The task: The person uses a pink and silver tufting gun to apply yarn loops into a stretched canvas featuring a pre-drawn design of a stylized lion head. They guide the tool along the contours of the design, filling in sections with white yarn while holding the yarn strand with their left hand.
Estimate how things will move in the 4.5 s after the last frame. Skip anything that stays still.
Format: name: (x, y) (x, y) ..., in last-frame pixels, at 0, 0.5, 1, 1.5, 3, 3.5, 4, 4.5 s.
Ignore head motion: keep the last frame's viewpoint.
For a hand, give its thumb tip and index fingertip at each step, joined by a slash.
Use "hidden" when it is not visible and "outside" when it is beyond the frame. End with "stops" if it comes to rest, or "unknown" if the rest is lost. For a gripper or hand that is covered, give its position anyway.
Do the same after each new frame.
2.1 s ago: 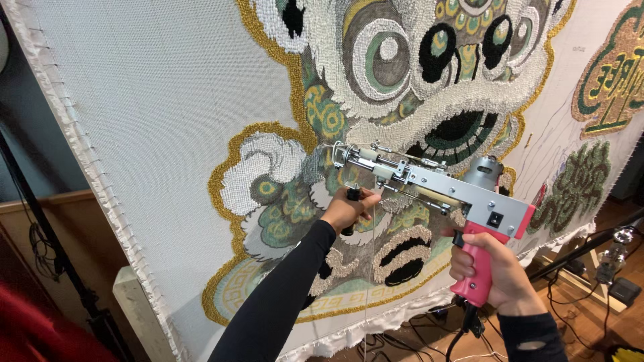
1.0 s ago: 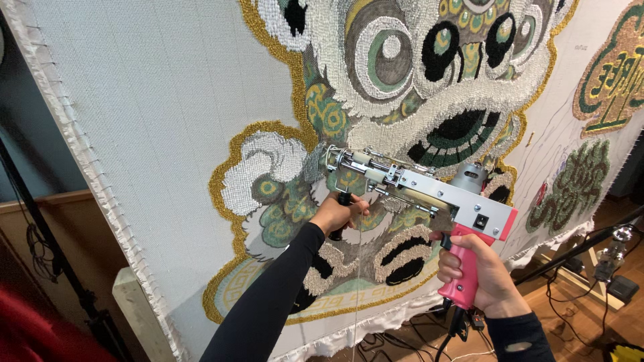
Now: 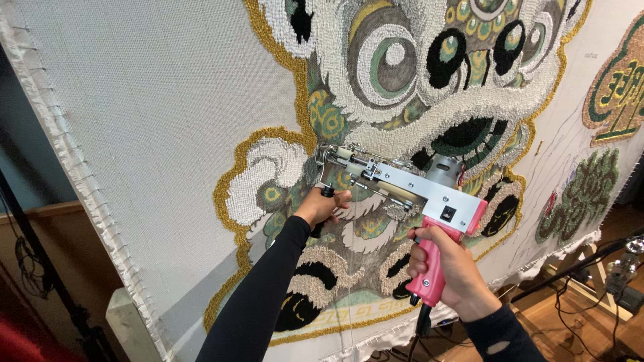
pink and silver tufting gun: (413, 189) (414, 186) (418, 187) (431, 192) (462, 247) (444, 252) (437, 258) (438, 268)
left hand: (349, 192)/(347, 197) (344, 186)/(342, 194) (348, 185)/(339, 195) (363, 193)/(360, 182) (318, 181)/(318, 140) (365, 251)/(353, 225) (365, 253)/(364, 243) (360, 259)/(350, 252)
right hand: (419, 233)/(410, 236) (420, 225)/(412, 232) (424, 226)/(416, 234) (442, 236)/(428, 238) (480, 314)/(452, 294) (463, 315)/(436, 298) (460, 315)/(436, 307) (462, 320)/(440, 314)

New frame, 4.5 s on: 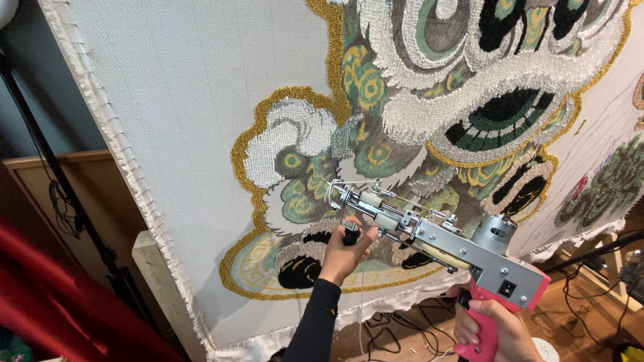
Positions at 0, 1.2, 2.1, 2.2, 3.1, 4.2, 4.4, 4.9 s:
pink and silver tufting gun: (456, 249) (464, 251) (457, 252) (459, 253) (452, 263) (483, 258) (485, 257) (470, 256)
left hand: (375, 232)/(364, 225) (377, 251)/(376, 254) (381, 246)/(374, 255) (381, 244)/(375, 246) (369, 261)/(368, 255) (393, 260)/(396, 263) (395, 257)/(398, 263) (393, 257)/(386, 262)
right hand: (475, 304)/(452, 295) (487, 305)/(461, 299) (479, 296)/(465, 293) (483, 288)/(472, 288) (474, 287)/(470, 291) (510, 282)/(501, 285) (511, 282)/(503, 286) (495, 281)/(489, 286)

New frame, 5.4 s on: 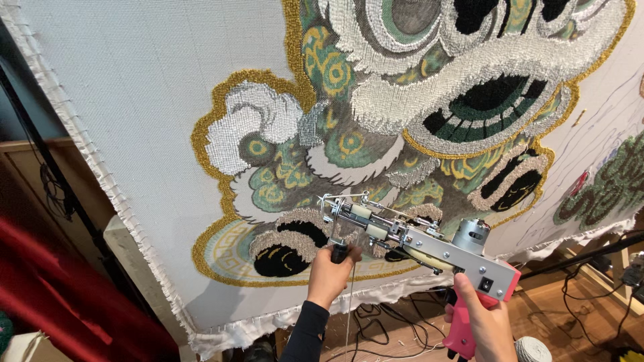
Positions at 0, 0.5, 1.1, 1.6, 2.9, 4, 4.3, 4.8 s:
pink and silver tufting gun: (439, 252) (432, 245) (431, 253) (436, 235) (410, 224) (402, 221) (391, 215) (374, 208)
left hand: (358, 249)/(356, 254) (358, 245)/(355, 247) (355, 249)/(353, 251) (356, 234)/(352, 237) (346, 217)/(343, 221) (342, 213)/(336, 218) (338, 205)/(333, 212) (331, 193)/(332, 188)
right hand: (460, 279)/(461, 281) (454, 288)/(452, 287) (447, 293)/(443, 296) (458, 278)/(446, 282) (423, 274)/(410, 266) (412, 268)/(404, 260) (400, 261)/(394, 252) (378, 247)/(377, 238)

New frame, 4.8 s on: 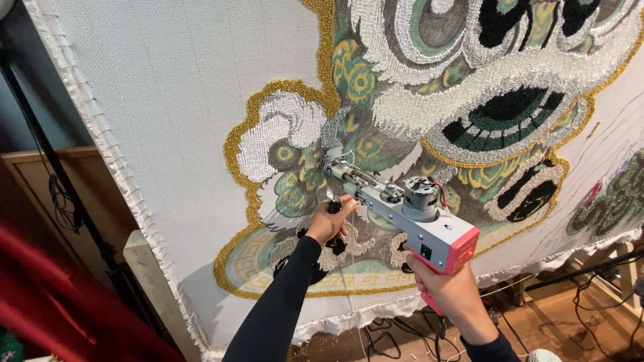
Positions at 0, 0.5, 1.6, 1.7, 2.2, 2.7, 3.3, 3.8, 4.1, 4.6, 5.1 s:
pink and silver tufting gun: (399, 218) (396, 217) (398, 210) (398, 210) (399, 207) (400, 209) (400, 211) (401, 208) (407, 207) (408, 204) (411, 203)
left hand: (353, 203)/(351, 198) (351, 198)/(355, 202) (343, 196)/(340, 201) (342, 196)/(341, 201) (340, 193)/(337, 201) (340, 194)/(338, 200) (347, 192)/(348, 192) (345, 191)/(345, 193) (344, 189)/(340, 196) (345, 189)/(341, 194) (349, 187)/(344, 191)
right hand: (409, 259)/(407, 249) (403, 253)/(405, 259) (401, 256)/(394, 256) (399, 255)/(393, 256) (399, 254)/(393, 253) (401, 255)/(392, 255) (411, 253)/(407, 251) (409, 257)/(404, 253) (405, 254)/(396, 254) (410, 253)/(398, 253) (411, 253)/(404, 252)

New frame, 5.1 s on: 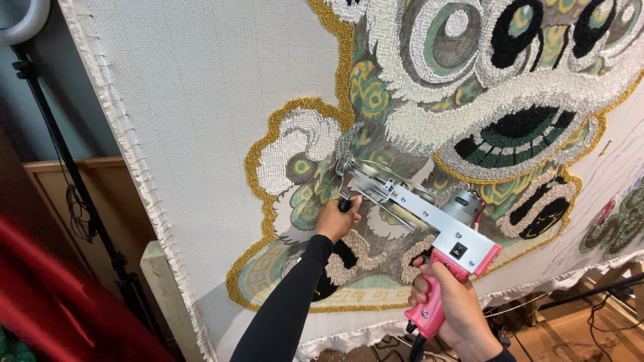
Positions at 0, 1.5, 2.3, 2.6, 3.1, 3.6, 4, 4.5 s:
pink and silver tufting gun: (424, 216) (484, 237) (467, 244) (459, 243) (453, 241) (440, 229) (416, 224) (414, 226)
left hand: (360, 199)/(355, 203) (413, 228)/(408, 216) (391, 236)/(393, 242) (386, 234)/(390, 238) (380, 239)/(382, 246) (378, 227)/(375, 233) (366, 215)/(366, 216) (362, 211)/(364, 212)
right hand: (425, 266)/(417, 265) (505, 299)/(483, 285) (488, 301)/(469, 290) (479, 299)/(459, 288) (472, 295)/(453, 286) (455, 283)/(440, 275) (429, 271)/(418, 262) (425, 273)/(418, 270)

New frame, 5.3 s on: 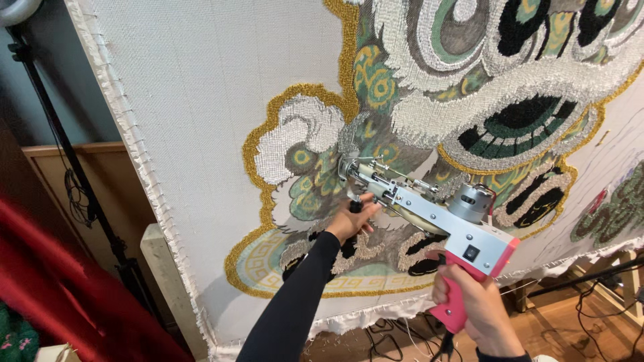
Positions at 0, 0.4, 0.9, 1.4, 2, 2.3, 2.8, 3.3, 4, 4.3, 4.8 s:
pink and silver tufting gun: (432, 218) (466, 229) (454, 230) (447, 223) (413, 212) (414, 212) (418, 214) (470, 224) (459, 224) (457, 222) (444, 215)
left hand: (377, 207)/(372, 195) (396, 214)/(398, 219) (387, 220)/(390, 224) (382, 217)/(382, 223) (361, 199)/(363, 200) (361, 195)/(363, 195) (364, 199)/(364, 195) (402, 210)/(402, 211) (394, 216)/(394, 221) (393, 218)/(393, 224) (386, 213)/(386, 214)
right hand: (445, 267)/(434, 260) (481, 285)/(460, 270) (470, 284)/(452, 272) (461, 277)/(443, 265) (422, 261)/(413, 253) (421, 260)/(416, 256) (424, 261)/(414, 253) (489, 278)/(468, 263) (476, 278)/(458, 266) (475, 278)/(456, 266) (459, 267)/(445, 258)

